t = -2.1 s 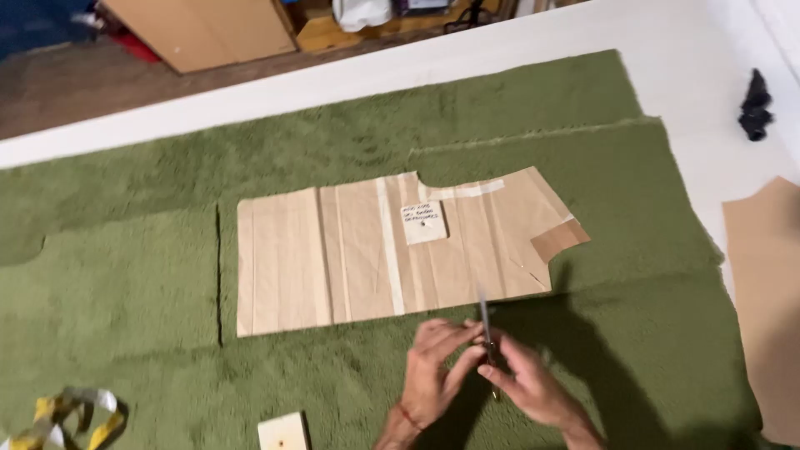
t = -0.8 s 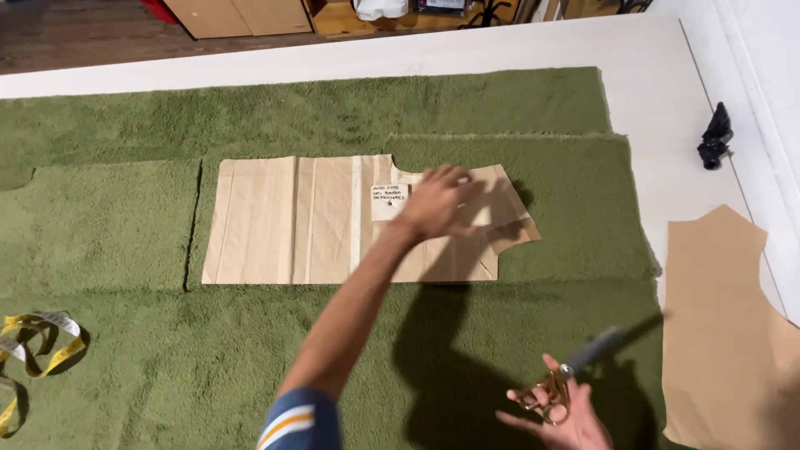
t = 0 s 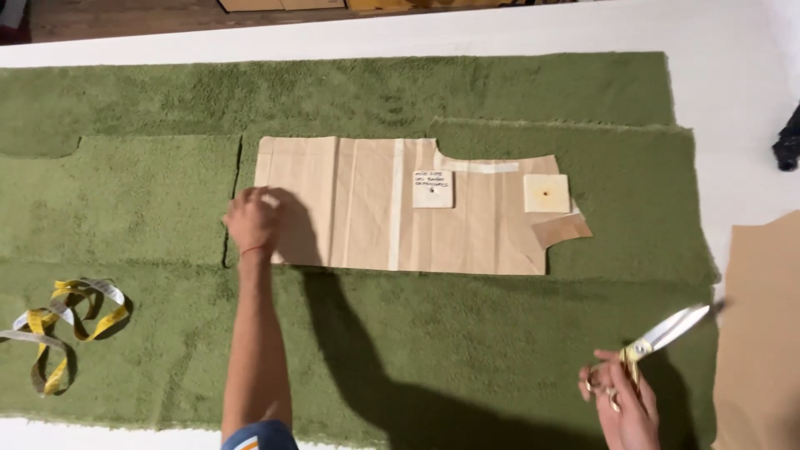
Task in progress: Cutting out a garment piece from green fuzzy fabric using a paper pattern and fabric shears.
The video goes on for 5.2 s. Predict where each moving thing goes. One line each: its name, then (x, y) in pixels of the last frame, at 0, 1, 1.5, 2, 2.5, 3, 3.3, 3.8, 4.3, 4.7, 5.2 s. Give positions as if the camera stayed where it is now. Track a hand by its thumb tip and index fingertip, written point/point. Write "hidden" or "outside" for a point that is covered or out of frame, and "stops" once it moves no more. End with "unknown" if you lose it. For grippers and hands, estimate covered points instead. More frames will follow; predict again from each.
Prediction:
gold-handled fabric shears: (635, 351) (565, 277) (559, 264) (556, 263) (556, 261) (554, 259) (552, 255) (493, 315) (380, 386) outside (629, 400)
taped brown paper pattern: (402, 207) (382, 209) (387, 209) stops
left hand: (272, 201)/(267, 191) (244, 194)/(239, 200) (246, 196)/(240, 204) (246, 196)/(240, 203) (248, 197)/(241, 203) (250, 195)/(242, 201) (255, 196)/(245, 201) (334, 274)/(338, 267) (382, 392)/(400, 404) outside (540, 280)/(543, 227)
right hand: (622, 368)/(597, 355) (557, 280)/(559, 276) (555, 272)/(565, 264) (554, 271)/(564, 263) (554, 269)/(563, 261) (553, 267)/(562, 260) (551, 265)/(561, 258) (501, 344)/(487, 328) (446, 441)/(445, 414) outside/(517, 418) (606, 417)/(600, 409)

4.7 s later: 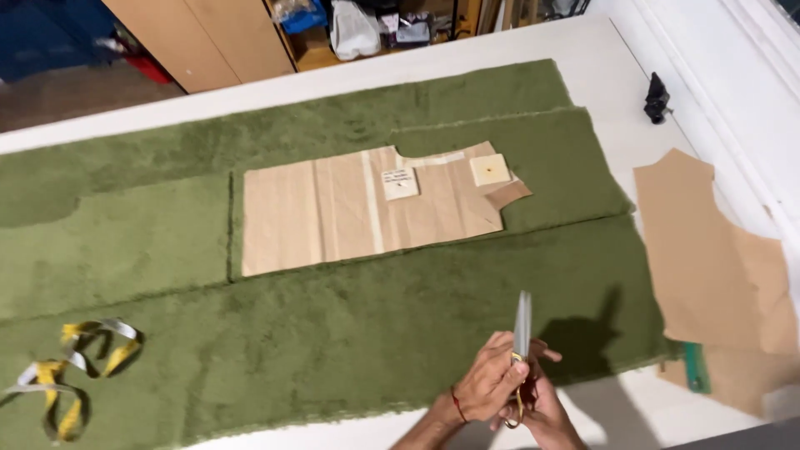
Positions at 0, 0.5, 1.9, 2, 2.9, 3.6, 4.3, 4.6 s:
gold-handled fabric shears: (519, 357) (593, 320) (553, 311) (546, 309) (518, 277) (514, 260) (510, 256) (509, 252)
left hand: (523, 365)/(534, 370) (503, 239)/(497, 195) (565, 303)/(572, 299) (555, 296)/(545, 291) (496, 236)/(496, 225) (496, 233)/(497, 223) stops
right hand: (505, 404)/(508, 354) (579, 338)/(573, 334) (534, 357)/(526, 341) (532, 343)/(523, 356) (527, 286)/(525, 312) (516, 267)/(517, 292) (511, 265)/(506, 287) (511, 260)/(496, 281)

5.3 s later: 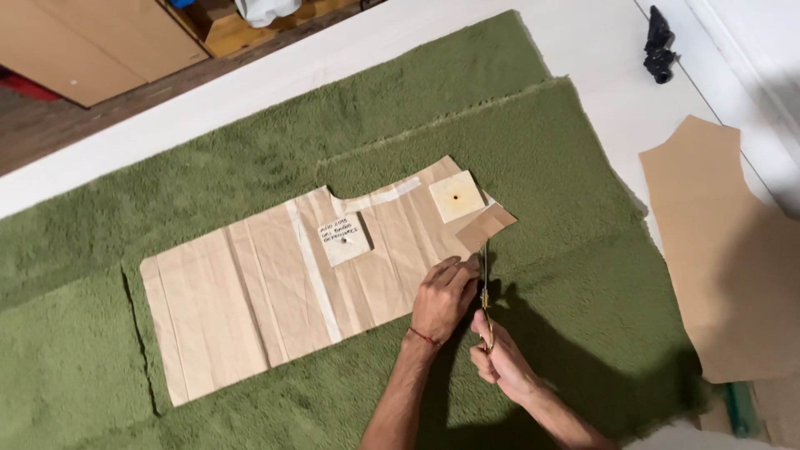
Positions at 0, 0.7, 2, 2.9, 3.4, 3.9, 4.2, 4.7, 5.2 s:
gold-handled fabric shears: (485, 301) (479, 288) (479, 270) (488, 264) (491, 256) (501, 246) (507, 245) (526, 248) (546, 257)
left hand: (474, 286)/(473, 275) (470, 276)/(468, 266) (458, 261)/(456, 260) (457, 259)/(456, 258) (457, 257)/(457, 257) (457, 256)/(456, 255) (459, 256)/(457, 255) (471, 263)/(464, 258) (536, 265)/(506, 224)
right hand: (484, 317)/(471, 334) (469, 302)/(460, 321) (474, 276)/(455, 292) (484, 265)/(462, 279) (487, 256)/(464, 267) (503, 249)/(477, 264) (507, 247)/(481, 260) (526, 247)/(512, 278) (554, 258)/(559, 285)

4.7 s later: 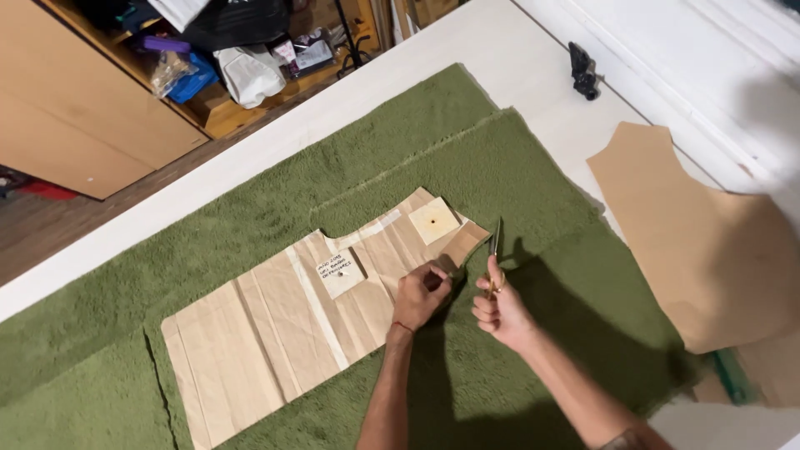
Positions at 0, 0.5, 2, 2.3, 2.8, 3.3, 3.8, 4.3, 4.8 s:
gold-handled fabric shears: (495, 261) (516, 267) (522, 258) (521, 261) (512, 254) (504, 251) (503, 247) (488, 236) (481, 233)
left hand: (448, 283)/(443, 280) (506, 274)/(472, 242) (480, 249)/(474, 238) (479, 246)/(474, 238) (480, 242)/(475, 235) (480, 244)/(474, 235) stops
right hand: (495, 260)/(488, 291) (522, 266)/(534, 292) (534, 254)/(554, 281) (533, 261)/(552, 287) (522, 255)/(545, 281) (516, 259)/(525, 285) (514, 258)/(528, 276) (499, 239)/(512, 264) (490, 241)/(503, 258)

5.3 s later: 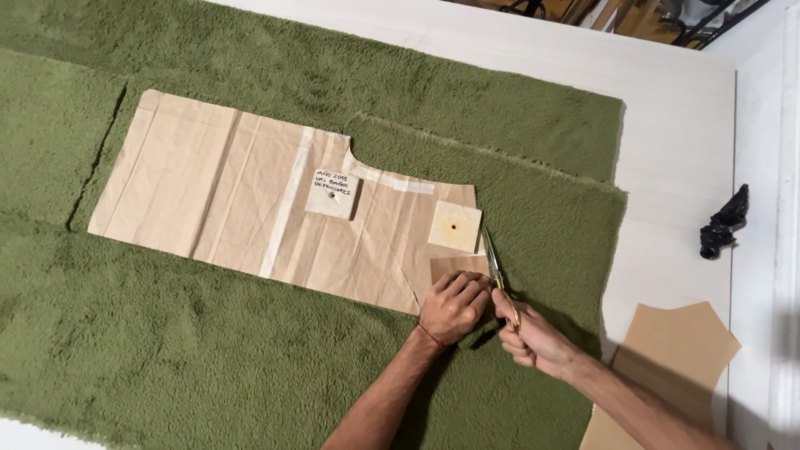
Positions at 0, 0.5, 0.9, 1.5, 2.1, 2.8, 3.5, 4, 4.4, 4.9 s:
gold-handled fabric shears: (500, 281) (497, 280) (497, 278) (499, 281) (497, 282) (497, 279) (495, 275) (495, 276) (529, 338) (573, 339)
left hand: (485, 299)/(485, 285) (455, 252)/(463, 197) (458, 254)/(448, 196) (483, 307)/(490, 282) (500, 335)/(493, 293) (499, 334)/(492, 289) (497, 333)/(491, 290) (497, 334)/(491, 291) (500, 334)/(491, 306) (530, 364)/(539, 331)
right hand: (502, 294)/(502, 322) (496, 298)/(497, 321) (498, 296)/(501, 318) (506, 286)/(505, 317) (495, 301)/(487, 292) (497, 294)/(484, 285) (494, 286)/(476, 287) (497, 285)/(496, 309) (540, 362)/(539, 385) (569, 338)/(580, 324)

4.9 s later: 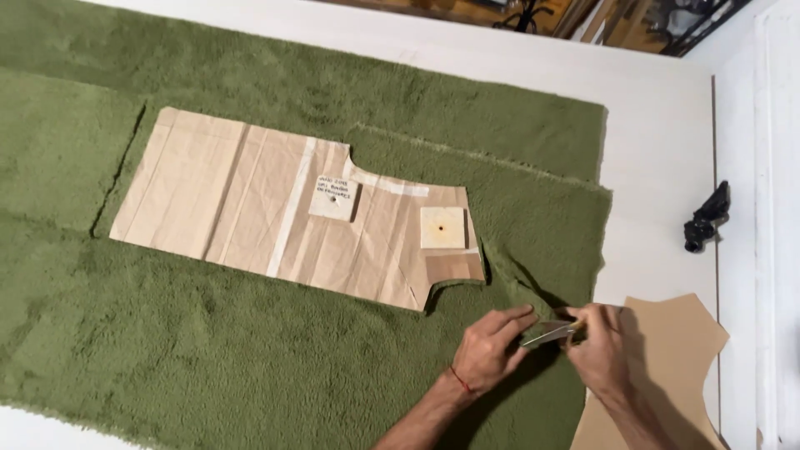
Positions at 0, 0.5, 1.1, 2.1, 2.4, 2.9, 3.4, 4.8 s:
gold-handled fabric shears: (569, 329) (628, 348) (614, 181) (506, 282) (504, 280) (506, 280) (511, 268) (496, 264)
left hand: (524, 349)/(532, 316) (552, 242)/(554, 222) (543, 399)/(558, 349) (515, 330)/(518, 289) (527, 339)/(513, 292) (524, 342)/(508, 291) (494, 284)/(489, 272) (482, 242)/(470, 243)
right hand: (566, 329)/(575, 314) (602, 367)/(595, 369) (581, 182)/(593, 191) (519, 294)/(515, 329) (511, 281)/(513, 314) (513, 288)/(498, 323) (527, 267)/(518, 304) (503, 275)/(489, 300)

